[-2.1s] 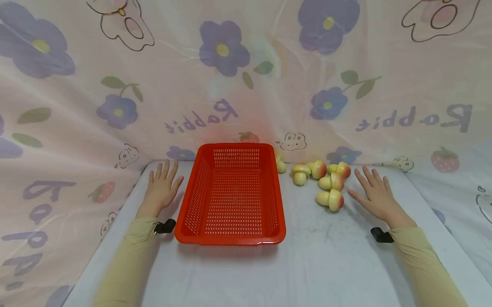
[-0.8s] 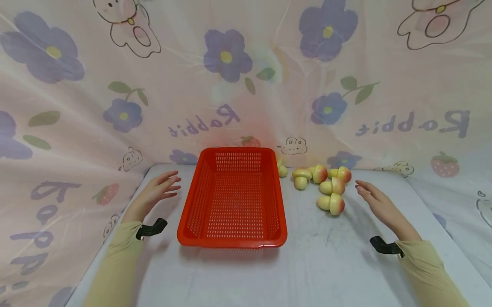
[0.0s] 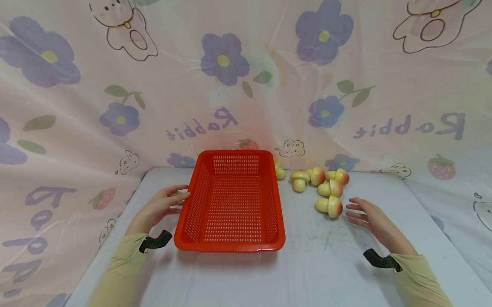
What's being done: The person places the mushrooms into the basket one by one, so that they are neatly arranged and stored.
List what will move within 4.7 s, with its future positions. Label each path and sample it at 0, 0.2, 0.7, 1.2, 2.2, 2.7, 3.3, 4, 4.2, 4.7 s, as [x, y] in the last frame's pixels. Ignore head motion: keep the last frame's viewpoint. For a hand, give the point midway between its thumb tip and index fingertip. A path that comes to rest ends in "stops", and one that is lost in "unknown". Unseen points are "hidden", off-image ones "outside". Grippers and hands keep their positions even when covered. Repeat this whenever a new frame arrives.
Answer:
yellow toy mushroom with reddish cap: [330, 206] [330, 206] [330, 206] [330, 206] [328, 207] [329, 208] [331, 206] [322, 202] [319, 201] [316, 196]
right hand: [357, 199] [353, 200] [349, 200] [342, 204] [337, 205] [337, 207] [338, 202] [331, 196] [328, 195] [325, 190]

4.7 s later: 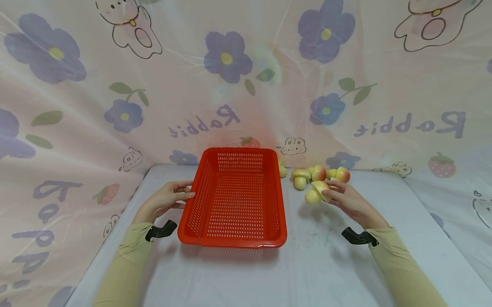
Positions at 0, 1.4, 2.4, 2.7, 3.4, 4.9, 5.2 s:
yellow toy mushroom with reddish cap: [317, 194] [275, 169] [239, 170] [234, 168] [222, 175] [219, 186] [218, 186]
right hand: [326, 187] [281, 161] [243, 163] [236, 163] [223, 170] [223, 183] [223, 182]

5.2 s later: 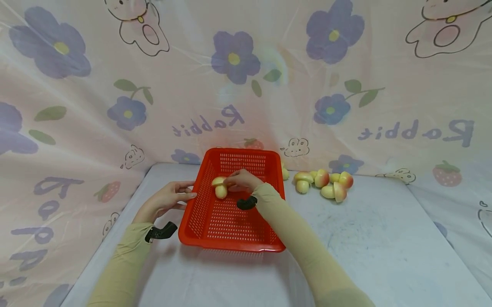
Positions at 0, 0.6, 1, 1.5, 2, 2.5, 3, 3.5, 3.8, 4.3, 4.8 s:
right hand: [226, 183] [236, 169] [243, 158] [263, 147] [288, 153] [317, 169] [337, 193] [350, 203] [355, 205] [357, 199] [355, 193]

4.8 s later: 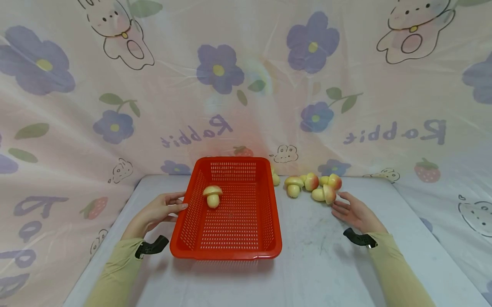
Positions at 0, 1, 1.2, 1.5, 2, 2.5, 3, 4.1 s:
yellow toy mushroom with reddish cap: [324, 194] [325, 194] [324, 194] [324, 195] [322, 196] [322, 197] [323, 199] [308, 196]
right hand: [343, 193] [336, 189] [335, 189] [333, 191] [329, 193] [329, 194] [329, 196] [316, 189]

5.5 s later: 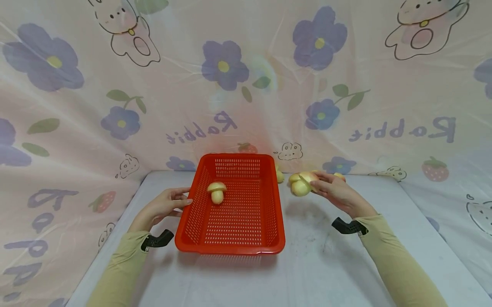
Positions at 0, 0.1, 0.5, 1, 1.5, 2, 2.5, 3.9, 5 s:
yellow toy mushroom with reddish cap: [303, 184] [302, 183] [296, 180] [288, 176] [277, 171] [263, 173] [252, 176] [233, 178] [236, 184]
right hand: [313, 178] [312, 176] [303, 174] [293, 168] [284, 164] [268, 167] [257, 168] [234, 174] [237, 180]

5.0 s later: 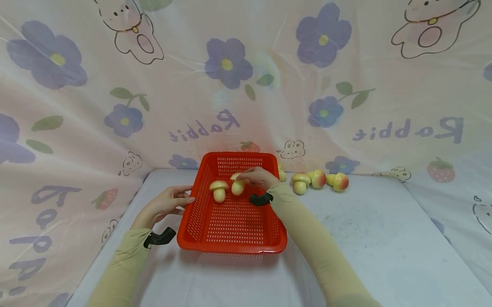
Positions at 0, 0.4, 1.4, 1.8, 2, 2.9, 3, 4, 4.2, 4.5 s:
right hand: [240, 179] [240, 182] [239, 186] [239, 187] [239, 185] [240, 185] [241, 185] [243, 176] [245, 174] [249, 166]

